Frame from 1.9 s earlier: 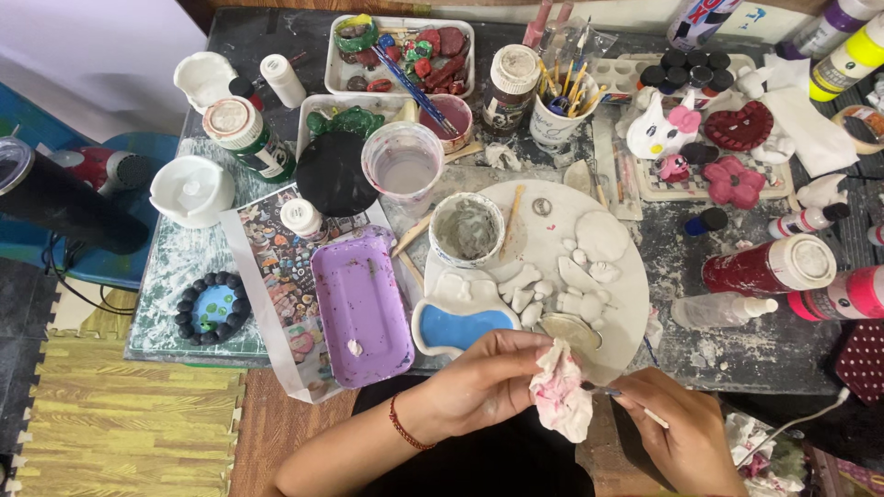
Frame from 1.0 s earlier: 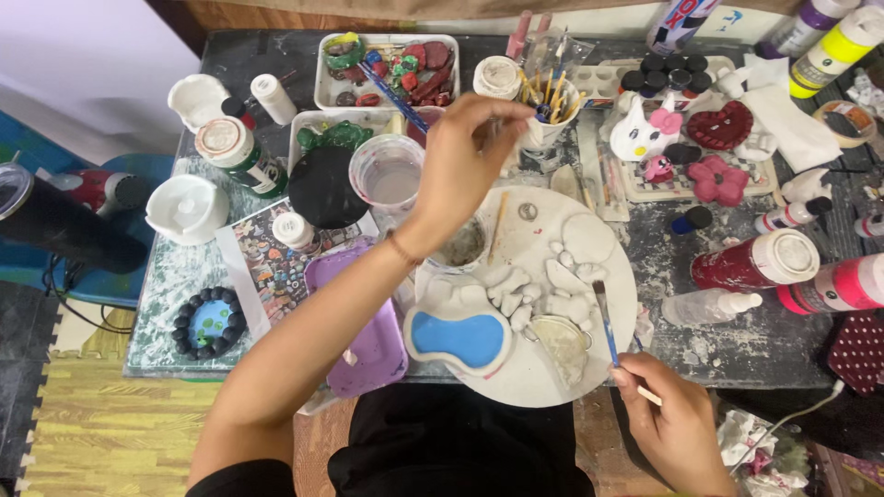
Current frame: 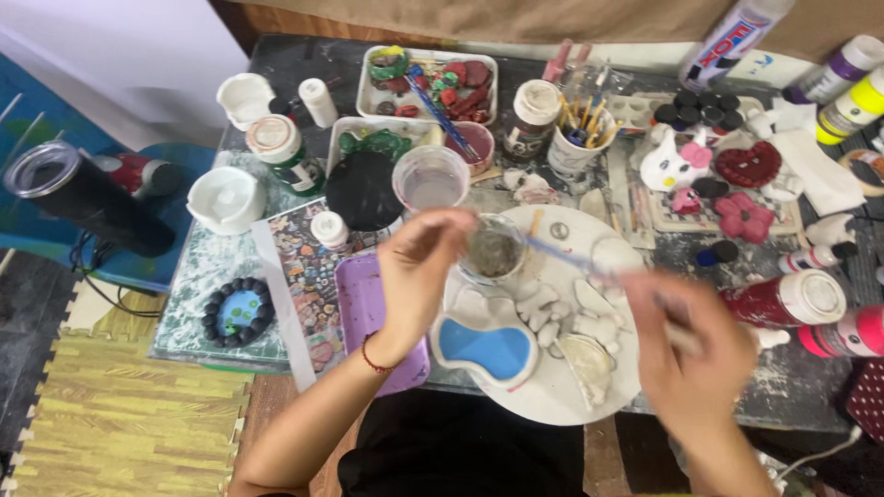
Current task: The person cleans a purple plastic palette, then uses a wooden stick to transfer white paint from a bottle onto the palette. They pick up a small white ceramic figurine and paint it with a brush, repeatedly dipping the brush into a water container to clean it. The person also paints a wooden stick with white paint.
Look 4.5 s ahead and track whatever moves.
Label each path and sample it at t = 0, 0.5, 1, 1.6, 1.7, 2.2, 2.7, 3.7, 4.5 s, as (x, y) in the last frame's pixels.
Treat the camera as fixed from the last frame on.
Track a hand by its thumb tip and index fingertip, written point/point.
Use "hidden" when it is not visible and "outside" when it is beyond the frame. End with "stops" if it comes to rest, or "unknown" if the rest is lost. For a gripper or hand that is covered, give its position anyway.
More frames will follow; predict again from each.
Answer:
crumpled paint-stained tissue: (533, 186) (533, 186) (533, 186) (560, 178) (565, 177) (590, 170) (635, 296) (647, 363) (631, 362)
blue-handled paintbrush: (587, 265) (491, 181) (676, 378) (749, 340) (750, 341) (740, 350) (714, 387) (704, 457) (677, 473)
wooden sculpting stick: (682, 338) (515, 195) (634, 296) (803, 439) (811, 444) (794, 445) (772, 477) (717, 480) (717, 485)
left hand: (462, 228)/(469, 212) (360, 232)/(379, 194) (435, 317)/(501, 310) (551, 185)/(557, 173) (548, 176)/(552, 173) (582, 157)/(569, 155) (596, 290)/(605, 293) (605, 382)/(608, 364) (576, 399)/(596, 377)
right hand: (636, 287)/(637, 273) (507, 197)/(495, 170) (722, 410)/(729, 396) (814, 389)/(818, 389) (806, 389)/(808, 392) (801, 399)/(803, 400) (784, 442)/(796, 433) outside/(788, 485) outside

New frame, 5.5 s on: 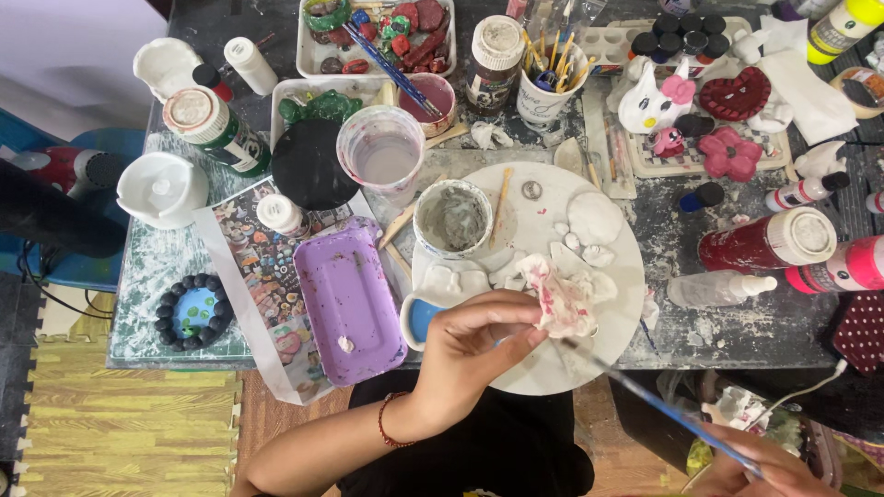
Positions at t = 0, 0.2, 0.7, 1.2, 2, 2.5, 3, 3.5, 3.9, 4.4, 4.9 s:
crumpled paint-stained tissue: (562, 298) (553, 298) (372, 255) (324, 253) (400, 278) (438, 285) (434, 301) (439, 306) (442, 306) (478, 308) (467, 309)
blue-handled paintbrush: (666, 410) (660, 388) (574, 210) (408, 157) (553, 347) (574, 354) (588, 338) (569, 343) (585, 343) (602, 352) (604, 344)
wooden sculpting stick: hidden hidden (681, 301) (451, 185) (577, 325) (648, 405) (739, 389) (701, 390) (712, 391) hidden hidden
left hand: (534, 341)/(540, 320) (531, 337)/(537, 319) (371, 300)/(370, 281) (327, 294)/(323, 269) (410, 326)/(406, 305) (428, 324)/(426, 309) (427, 344)/(417, 332) (429, 345)/(419, 338) (428, 343)/(418, 335) (444, 333)/(442, 302) (439, 336)/(421, 273)
right hand: (740, 440)/(695, 420) (737, 422)/(707, 397) (633, 262)/(637, 239) (437, 178)/(414, 153) (634, 388)/(593, 352) (638, 410)/(613, 360) (678, 341)/(663, 350) (649, 339)/(641, 350) (672, 344)/(663, 372) (694, 406)/(664, 371) (689, 420)/(669, 359)

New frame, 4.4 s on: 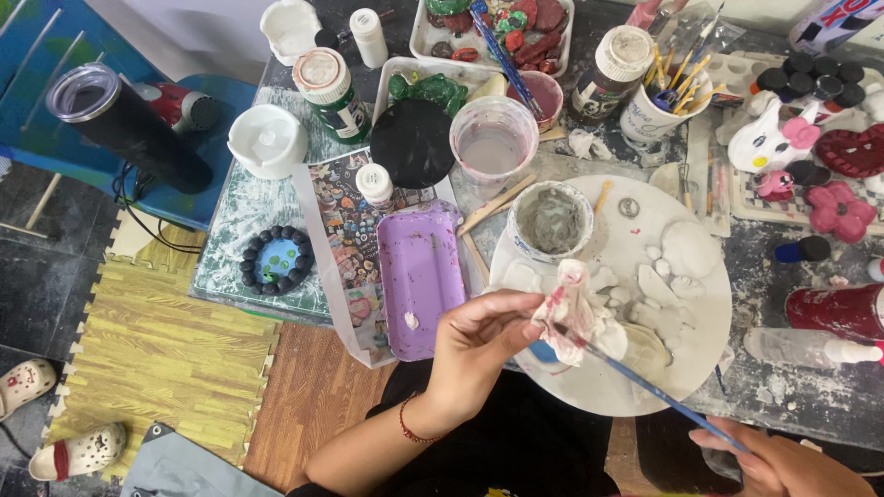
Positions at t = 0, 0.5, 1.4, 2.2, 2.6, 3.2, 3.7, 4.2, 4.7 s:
crumpled paint-stained tissue: (575, 315) (566, 314) (490, 249) (486, 239) (494, 256) (509, 261) (502, 231) (627, 102) (658, 156)
blue-handled paintbrush: (656, 391) (648, 385) (575, 154) (603, 265) (613, 318) (559, 317) (613, 345) (736, 346) (708, 349)
wooden sculpting stick: hidden hidden (738, 230) (723, 355) (733, 422) (731, 438) (823, 429) (844, 461) (822, 457)
small white paint bottle: (374, 185) (374, 185) (374, 185) (374, 185) (374, 185) (374, 185) (374, 185) (374, 185) (420, 182)
left hand: (533, 331)/(537, 301) (533, 333)/(526, 268) (460, 267)/(453, 222) (455, 262)/(444, 216) (472, 288)/(455, 240) (479, 286)/(466, 238) (479, 260)/(469, 210) (625, 89)/(649, 65) (559, 214)/(584, 159)
right hand: (748, 471)/(723, 427) (726, 483)/(715, 416) (614, 190)/(606, 157) (669, 283)/(675, 273) (673, 363)/(671, 340) (635, 437)/(635, 373) (713, 423)/(704, 371) (805, 398)/(802, 387) (777, 398)/(779, 389)

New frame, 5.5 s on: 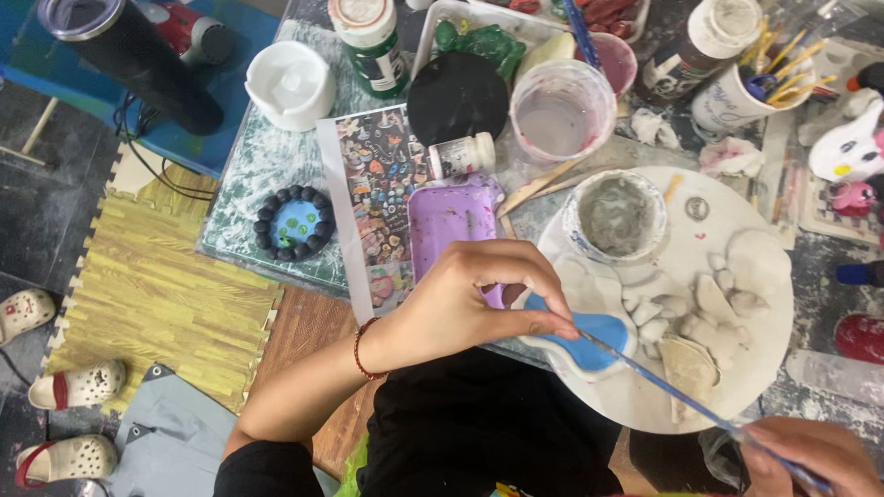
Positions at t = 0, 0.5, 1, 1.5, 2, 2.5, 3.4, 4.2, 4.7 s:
blue-handled paintbrush: (698, 407) (701, 386) (520, 374) (472, 407) (512, 449) (515, 383) (646, 378) (618, 415) (607, 117)
wooden sculpting stick: hidden hidden hidden (678, 390) (574, 347) (496, 336) (422, 297) (392, 300) (435, 204)
left hand: (562, 338)/(565, 316) (432, 251)/(440, 250) (484, 403)/(525, 407) (469, 419)/(490, 427) (499, 452)/(522, 450) (508, 369)/(529, 372) (415, 322)/(403, 304) (383, 309)/(389, 276) (413, 212)/(395, 189)
right hand: (753, 447)/(764, 435) (743, 440)/(743, 407) (616, 458)/(605, 414) (770, 484)/(764, 441) (604, 383)/(598, 371) (494, 411)/(503, 397) (694, 419)/(674, 380) (593, 412)/(593, 402) (604, 111)/(624, 116)

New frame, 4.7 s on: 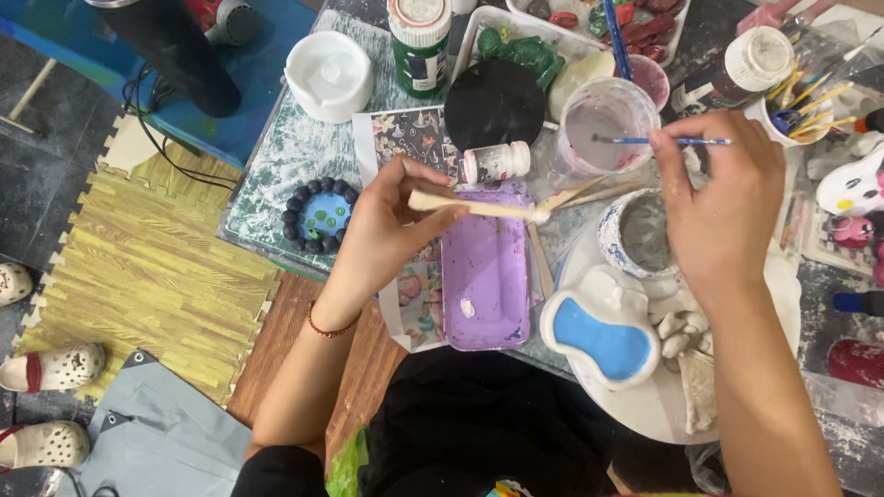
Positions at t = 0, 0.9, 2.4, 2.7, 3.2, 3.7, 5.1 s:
blue-handled paintbrush: (663, 141) (545, 390) (531, 369) (530, 367) (528, 372) (532, 368) (540, 379)
wooden sculpting stick: (478, 207) (477, 248) (483, 255) (485, 258) (480, 259) stops
left hand: (455, 213)/(440, 188) (480, 246)/(479, 220) (487, 261)/(490, 234) (486, 265)/(491, 241) (480, 263)/(484, 238) stops
right hand: (660, 135)/(681, 142) (551, 400)/(565, 388) (534, 374)/(548, 366) (531, 372)/(545, 365) (528, 373)/(543, 366) (535, 377)/(548, 369) (549, 390)/(558, 381)

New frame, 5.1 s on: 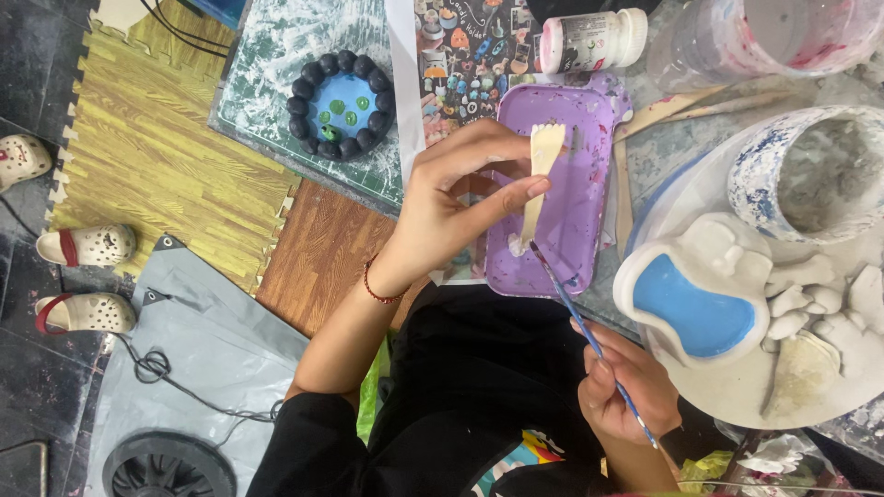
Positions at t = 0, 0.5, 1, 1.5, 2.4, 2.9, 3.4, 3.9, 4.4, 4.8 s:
blue-handled paintbrush: (594, 342) (585, 344) (590, 338) (576, 334) (588, 333) (568, 323) (558, 322) (590, 352) (578, 334) (572, 332)
wooden sculpting stick: (537, 185) (540, 186) (550, 191) (556, 203) (536, 179) (522, 166) (521, 169) (522, 178) (525, 183) (530, 187)
left hand: (536, 189)/(543, 153) (540, 190)/(554, 154) (551, 199)/(569, 158) (556, 213)/(578, 177) (534, 188)/(547, 148) (521, 170)/(530, 135) (519, 174)/(524, 139) (522, 185)/(524, 155) (523, 192)/(527, 154) (527, 196)/(532, 161)
right hand: (604, 359)/(617, 347) (596, 360)/(608, 346) (599, 352)/(616, 343) (585, 338)/(591, 331) (600, 351)/(593, 351) (573, 342)/(590, 336) (554, 337)/(576, 331) (596, 373)/(596, 360) (584, 346)/(584, 336) (580, 347)/(593, 339)

